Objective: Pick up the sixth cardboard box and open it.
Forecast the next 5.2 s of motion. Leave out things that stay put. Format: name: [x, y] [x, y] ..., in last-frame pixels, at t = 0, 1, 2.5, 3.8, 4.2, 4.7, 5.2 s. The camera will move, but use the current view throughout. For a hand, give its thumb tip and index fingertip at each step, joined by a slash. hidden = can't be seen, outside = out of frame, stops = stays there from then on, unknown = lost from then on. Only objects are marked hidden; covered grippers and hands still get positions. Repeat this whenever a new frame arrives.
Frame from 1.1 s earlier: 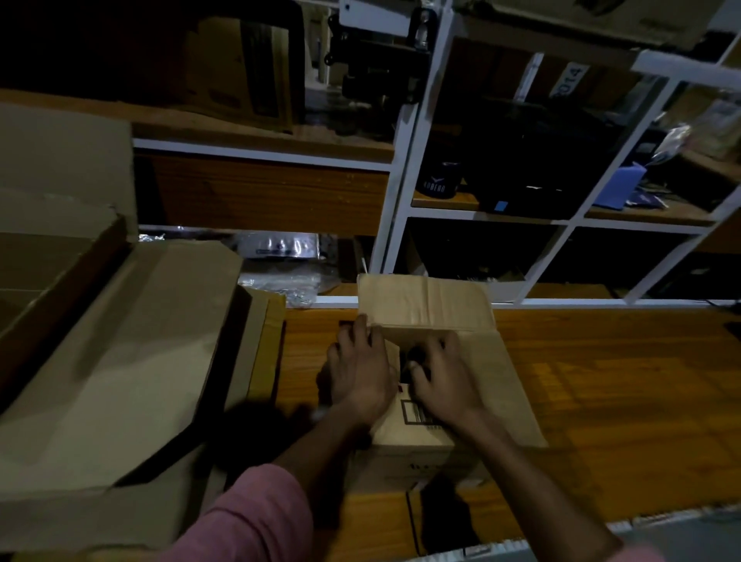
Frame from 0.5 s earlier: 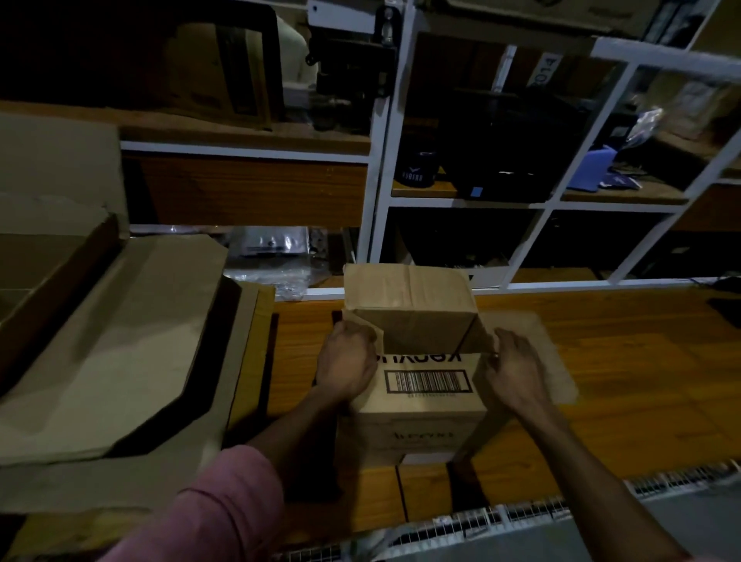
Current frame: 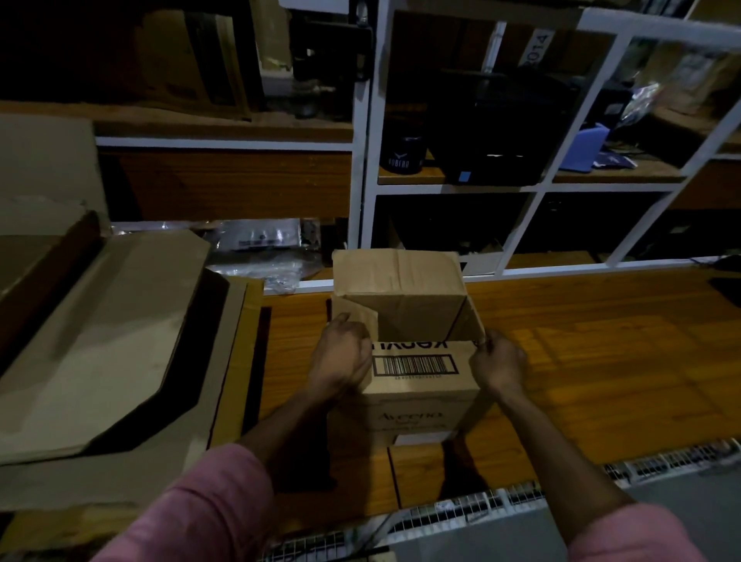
small brown cardboard box with barcode: [408, 350] [406, 340] [410, 348] [426, 335] [436, 346] [455, 317] [364, 143]
left hand: [367, 340]/[366, 344] [429, 342]/[414, 366] [345, 349]/[337, 328] [397, 404]/[381, 326] [394, 367]/[392, 301] [408, 363]/[413, 275] [281, 210]/[245, 16]
right hand: [482, 344]/[475, 343] [441, 340]/[436, 349] [424, 376]/[420, 376] [447, 396]/[474, 342] [453, 386]/[483, 321] [488, 370]/[515, 289] [438, 234]/[495, 64]

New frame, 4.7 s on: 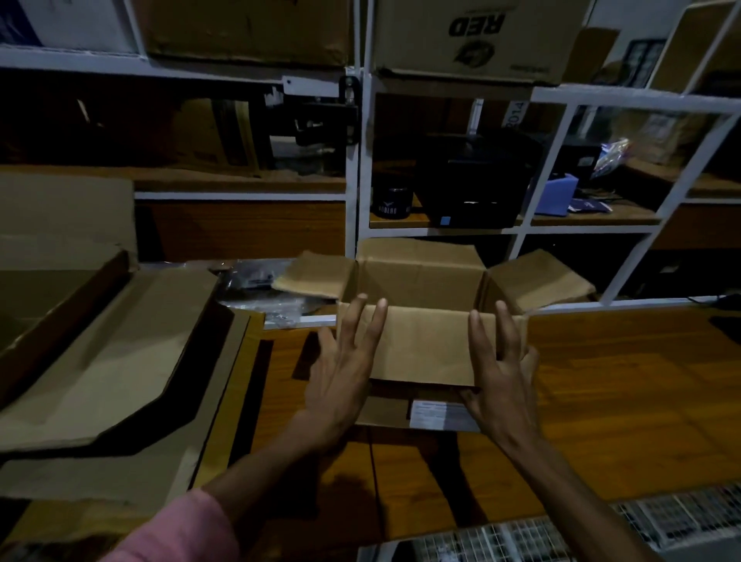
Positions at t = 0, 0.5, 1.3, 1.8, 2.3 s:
small brown cardboard box with barcode: [423, 338] [322, 193] outside outside outside
left hand: [382, 381]/[379, 299] [263, 242]/[235, 117] outside outside outside
right hand: [459, 391]/[474, 313] [390, 261]/[405, 140] outside outside outside

